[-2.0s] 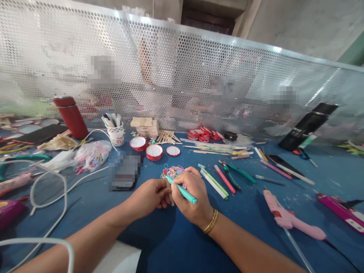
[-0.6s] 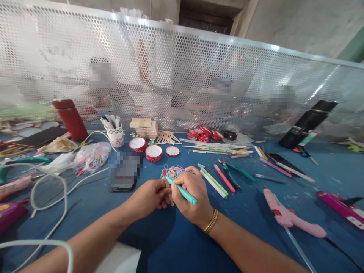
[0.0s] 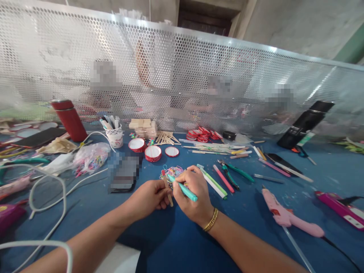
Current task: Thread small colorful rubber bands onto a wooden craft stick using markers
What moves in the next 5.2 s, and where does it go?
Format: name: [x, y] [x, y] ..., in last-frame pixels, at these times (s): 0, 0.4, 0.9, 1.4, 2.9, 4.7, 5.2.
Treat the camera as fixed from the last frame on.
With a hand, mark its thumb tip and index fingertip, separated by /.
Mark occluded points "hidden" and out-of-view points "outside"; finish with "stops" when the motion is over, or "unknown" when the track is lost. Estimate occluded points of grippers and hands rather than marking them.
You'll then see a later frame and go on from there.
teal marker: [183, 188] [179, 190] [182, 188] [179, 190] [184, 174] [207, 185] [207, 185]
right hand: [177, 183]/[177, 187] [173, 186]/[173, 189] [177, 183]/[177, 186] [174, 185]/[174, 187] [179, 173]/[176, 166] unknown

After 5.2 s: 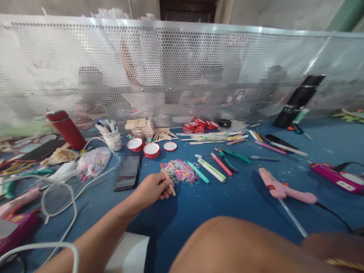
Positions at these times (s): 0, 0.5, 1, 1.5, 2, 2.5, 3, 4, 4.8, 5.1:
teal marker: [198, 172] [198, 172] [193, 168] [172, 151] [176, 168] [175, 177] stops

